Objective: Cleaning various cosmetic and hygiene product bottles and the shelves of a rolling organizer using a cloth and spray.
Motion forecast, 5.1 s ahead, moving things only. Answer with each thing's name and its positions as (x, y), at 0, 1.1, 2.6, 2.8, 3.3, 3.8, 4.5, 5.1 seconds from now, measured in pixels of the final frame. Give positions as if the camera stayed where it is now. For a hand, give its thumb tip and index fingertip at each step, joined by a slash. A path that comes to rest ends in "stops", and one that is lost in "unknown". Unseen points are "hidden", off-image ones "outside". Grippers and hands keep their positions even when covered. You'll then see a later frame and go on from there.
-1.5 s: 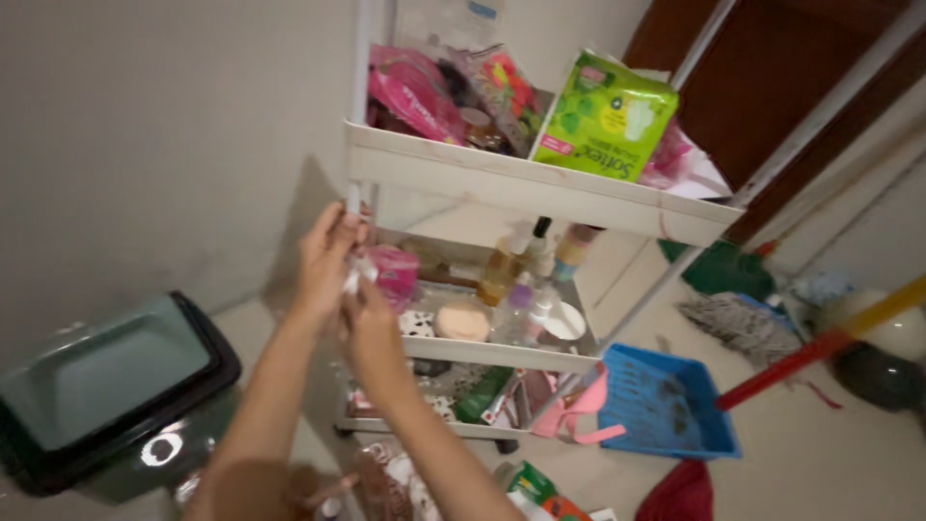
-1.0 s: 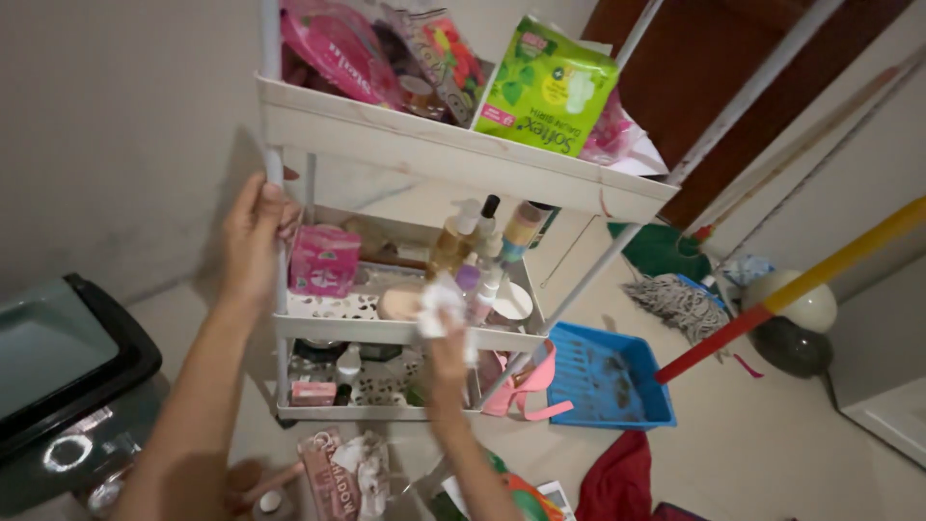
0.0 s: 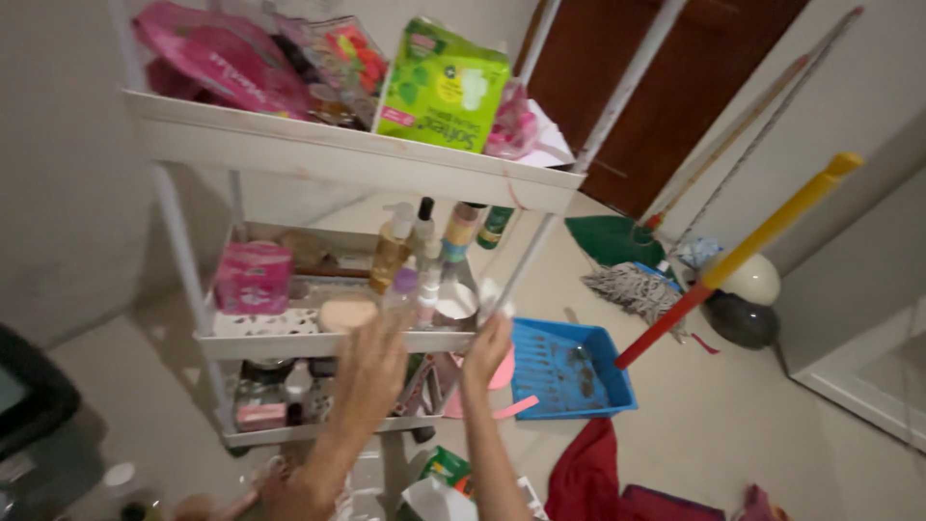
white cleaning wipe: (493, 301) (515, 269) (597, 181) (635, 99) (621, 110) (573, 146) (585, 130) (597, 127)
left hand: (399, 348)/(397, 324) (413, 355)/(428, 332) (408, 361)/(424, 337) (411, 360)/(423, 336) stops
right hand: (497, 318)/(493, 315) (526, 264)/(512, 264) (545, 211)/(568, 177) (589, 140)/(623, 106) (626, 140)/(657, 105) (590, 141)/(582, 143) (599, 131)/(601, 120) (616, 119)/(621, 110)

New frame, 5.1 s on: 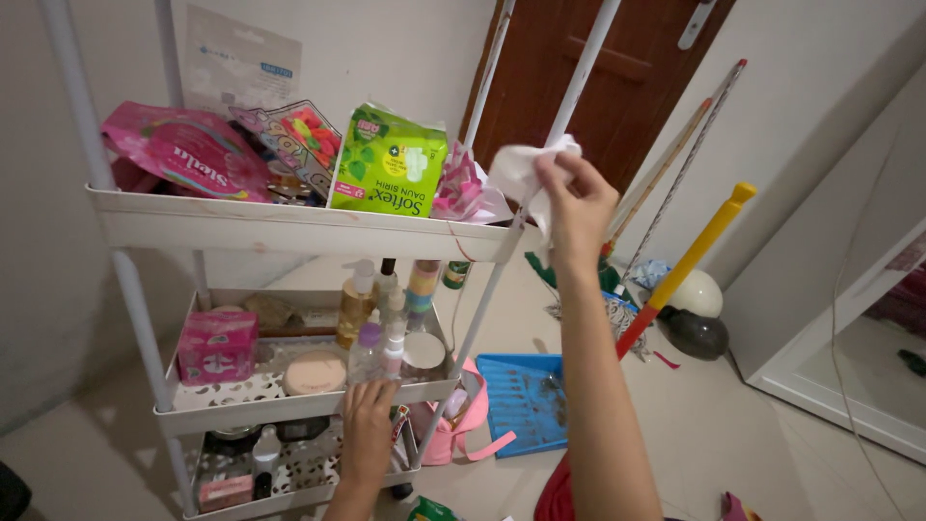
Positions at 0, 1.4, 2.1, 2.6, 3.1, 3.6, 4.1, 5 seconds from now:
white cleaning wipe: (530, 172) (516, 197) (541, 91) (540, 115) (536, 106) (517, 196) (520, 197) (513, 265)
left hand: (385, 407)/(395, 382) (385, 403)/(394, 379) (391, 408)/(394, 382) (379, 407)/(393, 380) (452, 290)/(466, 241) (492, 245)/(495, 228) (489, 242)/(493, 227) (466, 229)/(465, 222)
right hand: (544, 165)/(549, 156) (518, 208)/(519, 190) (580, 59)/(565, 76) (570, 107)/(553, 104) (563, 91)/(540, 92) (519, 221)/(516, 217) (516, 204)/(513, 203) (467, 281)/(539, 250)

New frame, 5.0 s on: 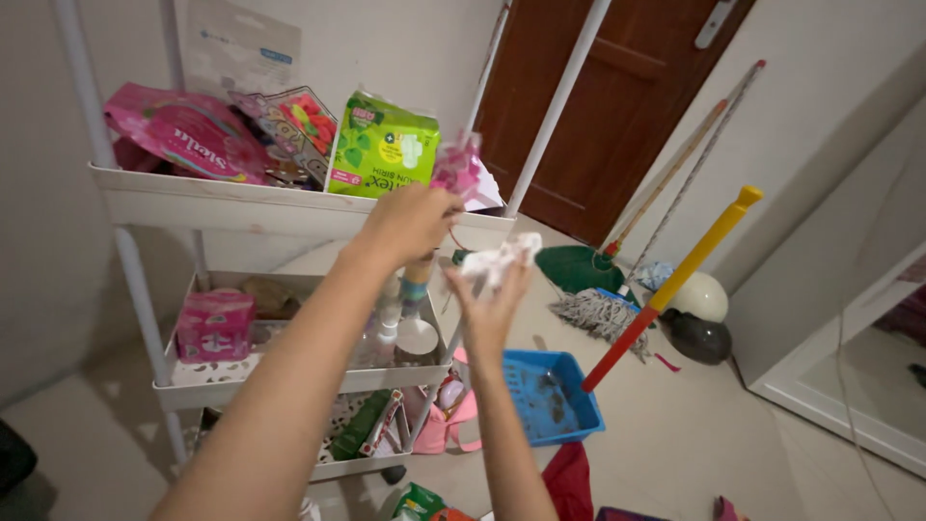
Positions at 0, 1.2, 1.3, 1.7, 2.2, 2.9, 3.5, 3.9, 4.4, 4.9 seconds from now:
white cleaning wipe: (501, 259) (503, 241) (499, 243) (499, 245) (503, 241) (507, 259) (518, 204) (506, 194) (544, 77) (501, 196)
white tiered rolling organizer: (304, 253) (305, 258) (300, 255) (300, 261) (304, 261) (309, 259) (316, 256) (315, 247) (319, 236) (315, 236)
left hand: (456, 223)/(456, 216) (459, 221)/(455, 221) (457, 220)/(455, 220) (460, 220)/(455, 221) (462, 221)/(456, 221) (463, 220)/(457, 220) (459, 245)/(460, 218) stops
right hand: (456, 273)/(527, 246) (453, 244)/(488, 214) (455, 248)/(486, 217) (450, 248)/(489, 218) (453, 242)/(488, 221) (464, 263)/(501, 233) (526, 221)/(511, 209) (527, 199)/(498, 186) (602, 50)/(542, 46) (537, 178)/(509, 171)

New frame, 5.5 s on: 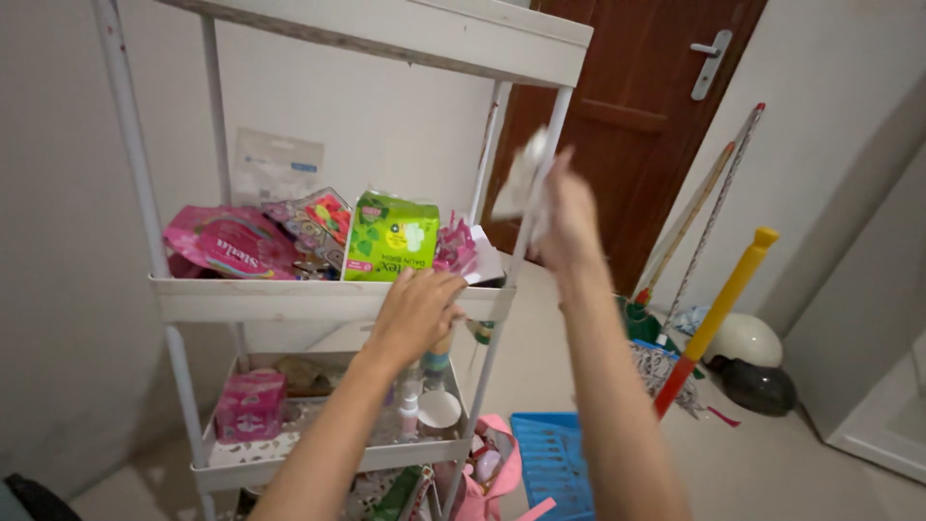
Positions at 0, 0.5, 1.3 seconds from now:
white cleaning wipe: (524, 181) (525, 174) (512, 252)
white tiered rolling organizer: (336, 304) (330, 298) (363, 310)
left hand: (459, 312)/(462, 289) (456, 310)/(462, 285) (532, 126)/(536, 111)
right hand: (564, 158)/(523, 159) (572, 150)/(537, 149) (509, 267)/(500, 267)

